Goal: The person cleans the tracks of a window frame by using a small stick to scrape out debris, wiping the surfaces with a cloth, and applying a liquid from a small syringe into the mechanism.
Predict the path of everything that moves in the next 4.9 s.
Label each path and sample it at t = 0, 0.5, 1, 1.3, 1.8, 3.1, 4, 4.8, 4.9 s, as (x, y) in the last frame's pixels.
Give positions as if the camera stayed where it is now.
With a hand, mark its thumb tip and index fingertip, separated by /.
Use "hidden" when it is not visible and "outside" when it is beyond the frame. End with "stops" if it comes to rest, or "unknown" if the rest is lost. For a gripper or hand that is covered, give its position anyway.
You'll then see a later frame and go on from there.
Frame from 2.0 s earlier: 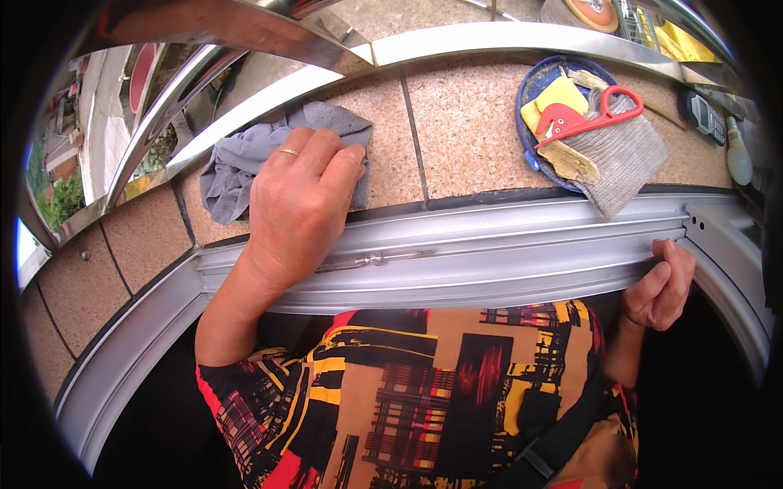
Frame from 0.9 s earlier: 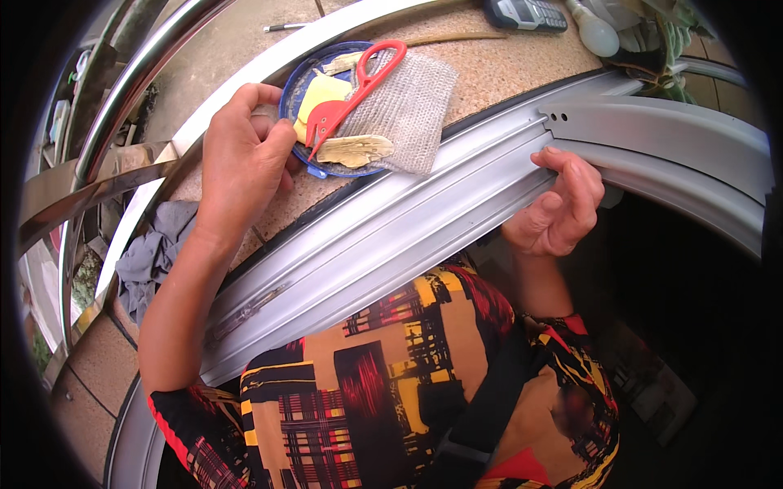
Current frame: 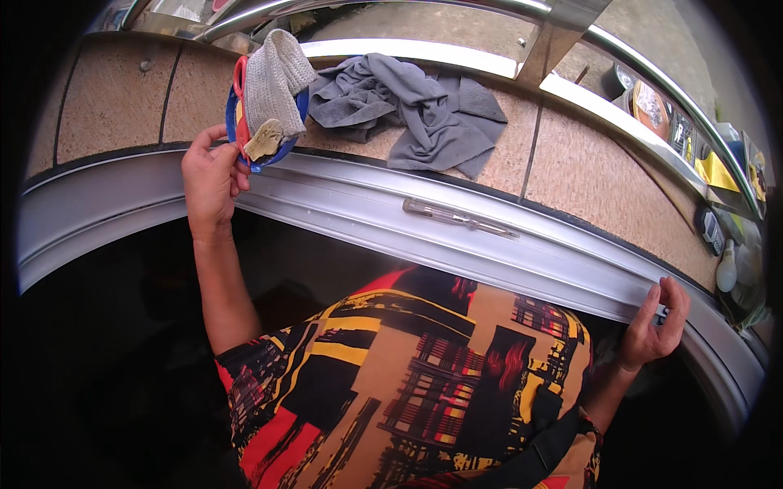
gray cloth: (406, 110) (403, 84) (517, 119) (432, 128) (515, 108) (568, 167) (634, 199) (585, 156) (582, 147)
blue dish with scrapers and scouring pad: (266, 110) (291, 104) (325, 98) (349, 83) (346, 111) stops
left hand: (235, 139)/(235, 128) (257, 135)/(253, 125) (290, 127)/(276, 114) (298, 115)/(278, 91) (336, 150)/(341, 132) (298, 198)/(306, 176) (306, 204)/(314, 182) (301, 214)/(308, 190) (303, 211)/(310, 187)
right hand: (660, 288)/(670, 277) (410, 148)/(373, 118) (525, 154)/(505, 144) (449, 177)/(417, 173) (542, 139)/(514, 122) (585, 179)/(572, 169) (588, 221)/(567, 204) (590, 174)/(574, 148) (584, 160)/(567, 134)

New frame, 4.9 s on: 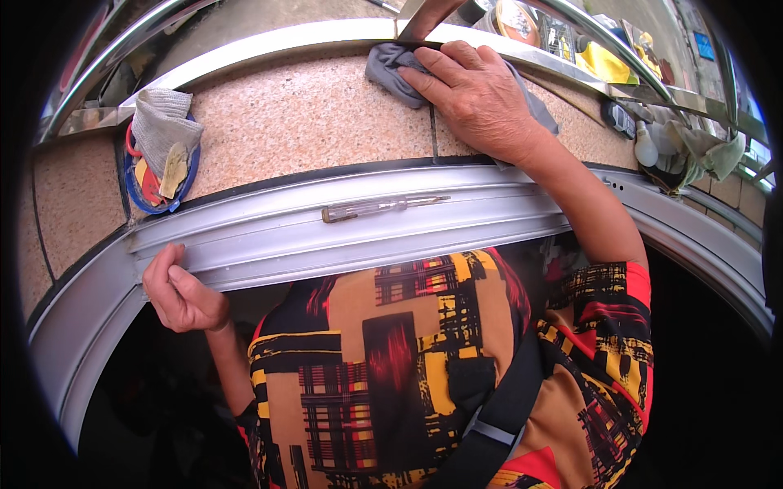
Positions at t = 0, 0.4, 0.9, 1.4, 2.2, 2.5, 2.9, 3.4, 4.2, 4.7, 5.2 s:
gray cloth: (428, 78) (487, 88) (429, 104) (510, 105) stops
right hand: (439, 91)/(409, 72) (506, 103)/(482, 83) (413, 130)/(375, 124) (570, 213)/(564, 197) (568, 101)/(568, 80) (551, 38)/(546, 35) (581, 115)/(589, 113) (534, 218)/(540, 184) (542, 44)/(540, 28) (571, 183)/(570, 160) (536, 225)/(535, 184)

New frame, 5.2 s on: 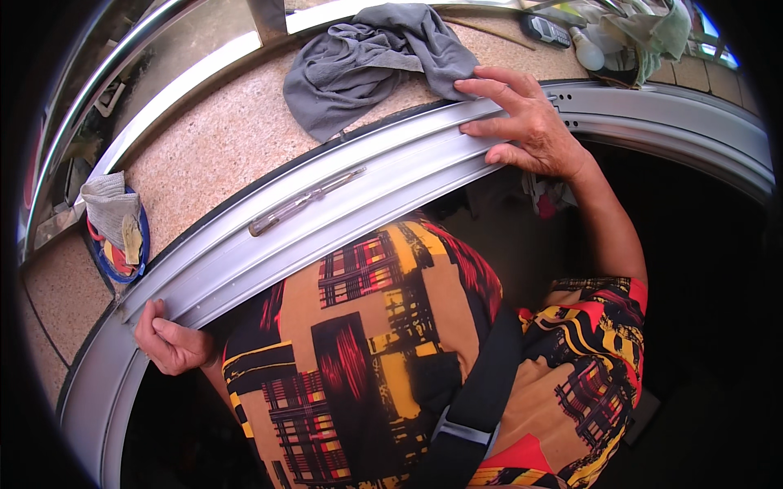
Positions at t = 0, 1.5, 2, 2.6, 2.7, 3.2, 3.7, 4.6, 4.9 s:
right hand: (485, 169)/(474, 126) (563, 106)/(550, 107) (543, 56)/(529, 43) outside outside (547, 99)/(548, 52) (545, 100)/(553, 61) (525, 4)/outside (536, 128)/(522, 69)

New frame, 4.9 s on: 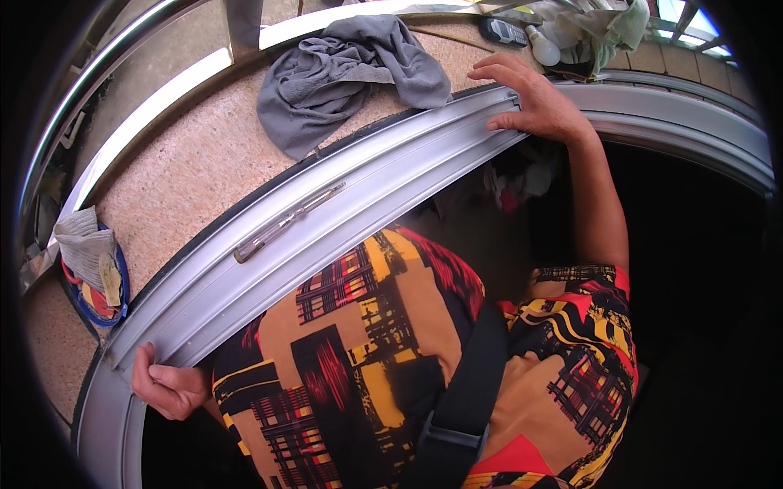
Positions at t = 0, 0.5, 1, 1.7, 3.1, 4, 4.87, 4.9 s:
right hand: (487, 128)/(470, 73) (483, 146)/(478, 85) (490, 152)/(478, 88) (414, 13)/outside (481, 155)/(456, 97) (483, 74)/(470, 64) (514, 166)/(498, 161) (512, 166)/(495, 160)

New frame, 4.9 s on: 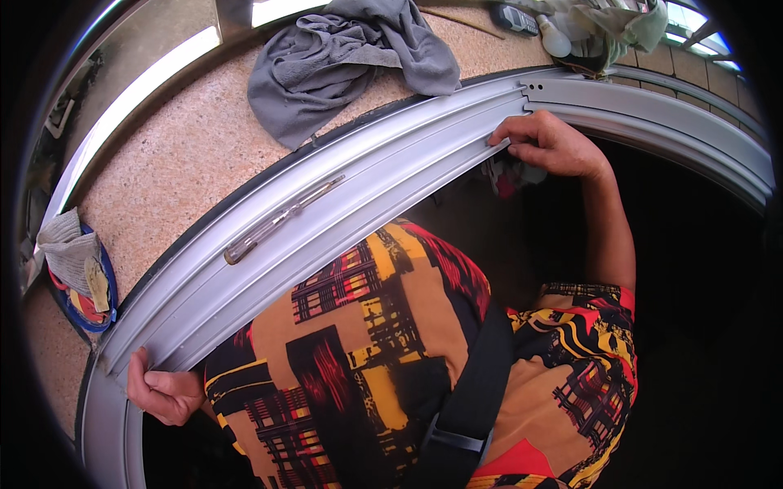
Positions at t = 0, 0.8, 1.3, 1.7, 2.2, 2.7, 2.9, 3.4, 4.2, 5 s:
clear-handled tester screwdriver: (283, 218) (283, 218) (283, 218) (283, 218) (375, 131) (490, 53) (558, 83) (542, 106) (549, 110) (544, 123)
left hand: (140, 374)/(127, 351) (143, 373)/(128, 350) (154, 366)/(137, 345) (149, 368)/(133, 345) (144, 371)/(130, 348) (142, 375)/(129, 353) (141, 378)/(129, 354) (137, 372)/(123, 350) (137, 374)/(123, 350) (130, 359)/(119, 339)
right hand: (515, 152)/(497, 145) (515, 58)/(524, 65) (407, 65)/(387, 43) (409, 74)/(400, 59) (269, 270)/(267, 249) outside (574, 38)/(559, 19) (545, 71)/(550, 54) (549, 79)/(560, 62) (558, 86)/(564, 81)

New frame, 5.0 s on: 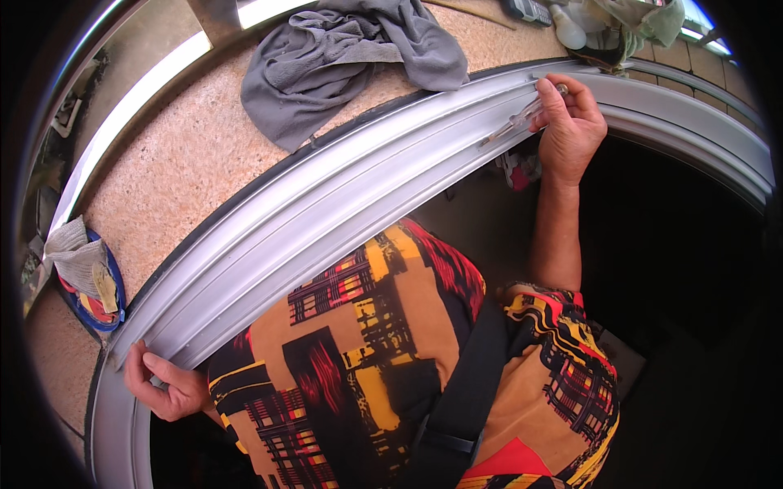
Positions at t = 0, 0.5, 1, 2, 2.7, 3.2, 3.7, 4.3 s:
clear-handled tester screwdriver: (524, 116) (524, 160) (497, 210) (483, 198) (501, 158) (468, 142) (469, 146) (463, 139)
left hand: (141, 360)/(130, 342) (305, 196)/(361, 149) (324, 185)/(369, 153) (325, 169)/(331, 164) (314, 247)/(307, 238) (331, 233)/(322, 225) (330, 225)/(329, 212) unknown
right hand: (536, 80)/(544, 74) (547, 135)/(561, 123) (518, 180)/(531, 168) (501, 171)/(513, 158) (524, 133)/(547, 93) (467, 105)/(479, 77) (481, 109)/(491, 85) (479, 99)/(480, 68)

